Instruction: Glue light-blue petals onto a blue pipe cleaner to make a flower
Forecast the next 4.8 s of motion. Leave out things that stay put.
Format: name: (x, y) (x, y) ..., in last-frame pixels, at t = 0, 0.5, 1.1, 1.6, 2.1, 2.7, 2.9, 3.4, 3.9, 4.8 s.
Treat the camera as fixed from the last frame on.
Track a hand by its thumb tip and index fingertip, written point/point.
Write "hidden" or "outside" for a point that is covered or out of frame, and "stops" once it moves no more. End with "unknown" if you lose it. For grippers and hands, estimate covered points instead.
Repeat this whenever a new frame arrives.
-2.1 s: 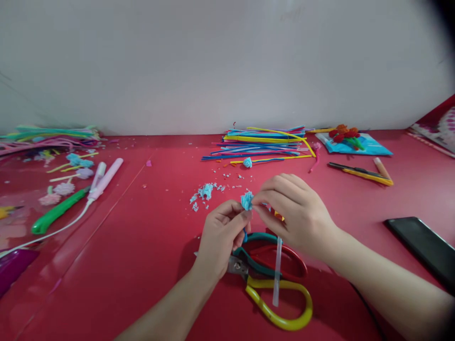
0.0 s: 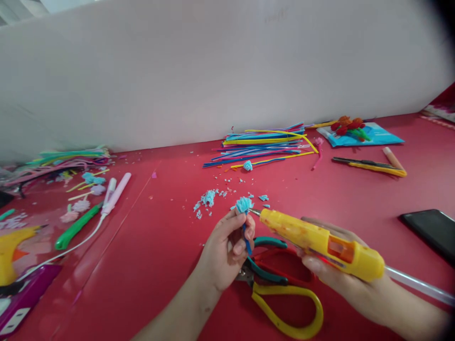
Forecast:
light-blue flower on blue pipe cleaner: (245, 207) (244, 207) (243, 207) (238, 203) (231, 199) (233, 201) (238, 203) (250, 213) stops
yellow hot glue gun: hidden hidden hidden (314, 238) (294, 216) stops
light-blue petal: (267, 207) (267, 207) (267, 207) (267, 207) (267, 207) (265, 199) (264, 197) (256, 211) (253, 211) (252, 213)
left hand: (246, 217)/(247, 225) (246, 217)/(247, 226) (246, 216)/(248, 227) (239, 212)/(241, 219) (235, 206)/(234, 212) (236, 208)/(236, 216) (241, 212)/(241, 219) (254, 221)/(252, 229) (254, 223)/(252, 231) (252, 223)/(254, 234)

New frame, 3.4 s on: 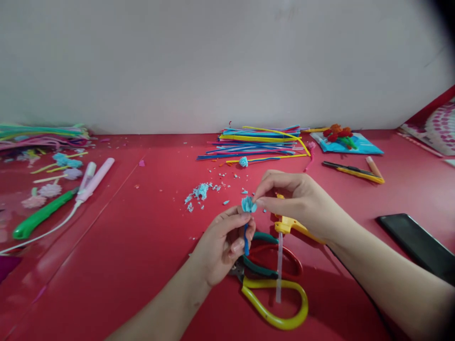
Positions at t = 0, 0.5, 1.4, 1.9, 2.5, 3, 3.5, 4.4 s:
light-blue flower on blue pipe cleaner: (248, 207) (246, 207) (246, 208) (247, 209) (256, 220) (258, 226) (263, 231) (251, 216)
yellow hot glue gun: (286, 224) (286, 224) (286, 224) (286, 224) (286, 224) (286, 224) (286, 224) (281, 214)
left hand: (251, 216)/(248, 223) (251, 217)/(248, 225) (248, 217)/(250, 228) (250, 218)/(249, 229) (254, 229)/(259, 238) (256, 230)/(265, 238) (254, 234)/(269, 240) (248, 223)/(253, 224)
right hand: (258, 203)/(257, 204) (260, 202)/(256, 207) (262, 205)/(256, 208) (263, 205)/(258, 211) (289, 218)/(287, 220) (280, 234)/(283, 244) (278, 236)/(282, 243) (305, 230)/(294, 225)

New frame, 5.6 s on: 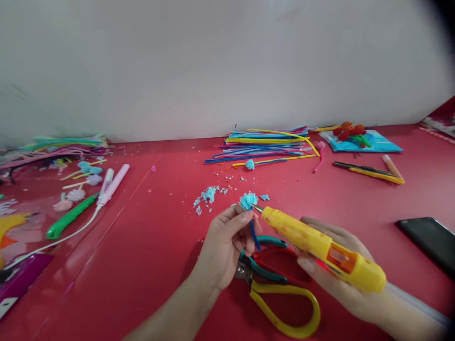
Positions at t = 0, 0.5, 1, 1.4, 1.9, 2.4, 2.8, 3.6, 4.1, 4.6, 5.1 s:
light-blue flower on blue pipe cleaner: (248, 203) (248, 202) (247, 202) (247, 202) (239, 199) (233, 195) (229, 194) (240, 197) (250, 206) stops
yellow hot glue gun: (321, 248) (317, 248) (319, 248) (318, 248) (313, 239) (293, 216) (291, 228) stops
light-blue petal: (252, 194) (252, 194) (252, 194) (252, 194) (252, 194) (252, 194) (250, 194) (251, 203) (258, 206) (258, 207) (258, 210)
left hand: (250, 213)/(252, 222) (251, 213)/(251, 224) (251, 212)/(250, 222) (251, 212)/(250, 220) (244, 209)/(244, 217) (239, 204)/(239, 209) (236, 203)/(237, 206) (245, 208)/(246, 210) (251, 217)/(252, 220) (252, 220)/(256, 225) (251, 220)/(253, 226)
right hand: (298, 253)/(303, 265) (294, 254)/(304, 268) (294, 251)/(297, 258) (292, 250)/(298, 258) (293, 243)/(299, 248) (313, 227)/(306, 219) (253, 200)/(252, 196) (252, 199)/(254, 206) (265, 203)/(266, 206) (268, 208)/(264, 212) (269, 209)/(265, 212)

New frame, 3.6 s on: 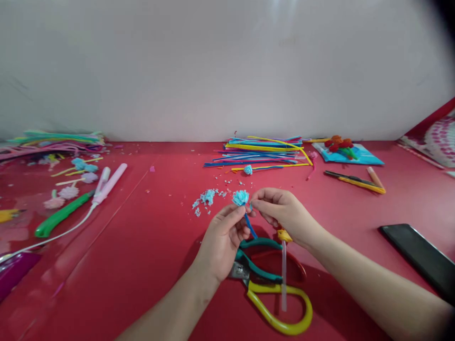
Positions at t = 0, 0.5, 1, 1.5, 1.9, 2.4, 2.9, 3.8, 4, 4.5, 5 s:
light-blue flower on blue pipe cleaner: (241, 200) (250, 208) (252, 210) (252, 210) (252, 210) (252, 211) (252, 211) (249, 219) (249, 219) (248, 220) (241, 204)
yellow hot glue gun: (284, 234) (284, 234) (284, 234) (284, 234) (284, 234) (284, 234) (284, 234) hidden hidden hidden (288, 221)
light-blue petal: (251, 206) (262, 205) (263, 206) (263, 208) (262, 208) (262, 209) hidden hidden hidden hidden hidden
left hand: (245, 210)/(246, 212) (251, 218)/(252, 221) (252, 222)/(256, 226) (251, 221)/(253, 227) (252, 222)/(253, 228) (252, 222)/(253, 227) (253, 222)/(254, 227) (249, 228)/(255, 227) (244, 230)/(252, 231) (243, 230)/(252, 231) (248, 213)/(247, 218)
right hand: (253, 201)/(253, 209) (265, 205)/(266, 208) (267, 210)/(264, 214) (269, 211)/(264, 214) (267, 211)/(263, 213) (268, 212)/(264, 216) (273, 209)/(268, 210) (271, 223)/(265, 229) (268, 221)/(264, 230) (265, 221)/(263, 229) (300, 224)/(297, 217)

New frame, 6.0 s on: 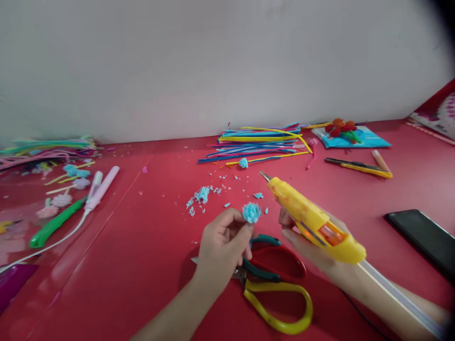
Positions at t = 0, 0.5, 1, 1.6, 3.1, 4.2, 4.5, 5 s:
light-blue flower on blue pipe cleaner: (251, 214) (267, 228) (265, 224) (233, 200) (256, 229) (232, 199) (234, 201) (238, 202)
yellow hot glue gun: (313, 220) (309, 214) (311, 206) (310, 242) (319, 218) (311, 247) (308, 256) (304, 257)
left hand: (253, 225)/(248, 233) (261, 241)/(258, 245) (268, 233)/(268, 243) (241, 212)/(238, 219) (242, 230)/(252, 224) (238, 214)/(240, 216) (239, 213)/(241, 218) (244, 215)/(245, 221)
right hand: (284, 230)/(288, 227) (284, 231)/(286, 225) (289, 217)/(287, 218) (285, 246)/(291, 253) (285, 228)/(287, 223) (286, 249)/(294, 259) (283, 255)/(292, 263) (282, 253)/(297, 267)

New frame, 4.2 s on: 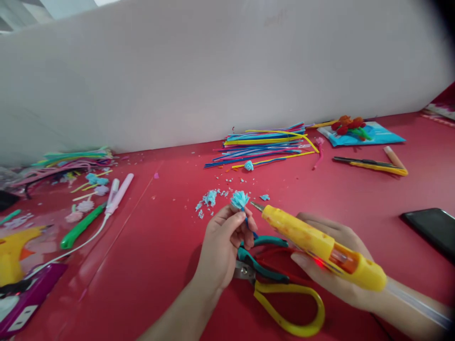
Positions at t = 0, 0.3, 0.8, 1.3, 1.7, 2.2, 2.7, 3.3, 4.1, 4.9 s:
light-blue flower on blue pipe cleaner: (240, 201) (241, 202) (246, 203) (246, 203) (246, 203) (229, 196) (230, 196) (236, 199) (235, 198) (252, 209)
yellow hot glue gun: (320, 246) (314, 255) (311, 256) (310, 255) (310, 254) (302, 220) (292, 220) (287, 228) stops
light-blue petal: (264, 197) (264, 197) (264, 197) (264, 197) (264, 197) (264, 197) (264, 197) (263, 202) hidden (258, 208)
left hand: (245, 215)/(247, 217) (247, 214)/(249, 219) (252, 216)/(252, 222) (251, 215)/(254, 223) (252, 216)/(254, 223) (237, 206)/(240, 210) (238, 206)/(239, 209) (242, 208)/(247, 211) (242, 208)/(244, 210) (255, 220)/(256, 226)
right hand: (294, 249)/(302, 259) (291, 254)/(301, 262) (290, 253)/(306, 266) (291, 252)/(308, 265) (290, 251)/(309, 265) (294, 228)/(301, 230) (305, 218)/(302, 211) (270, 208)/(265, 210) (261, 208)/(261, 208) (271, 211)/(266, 217)

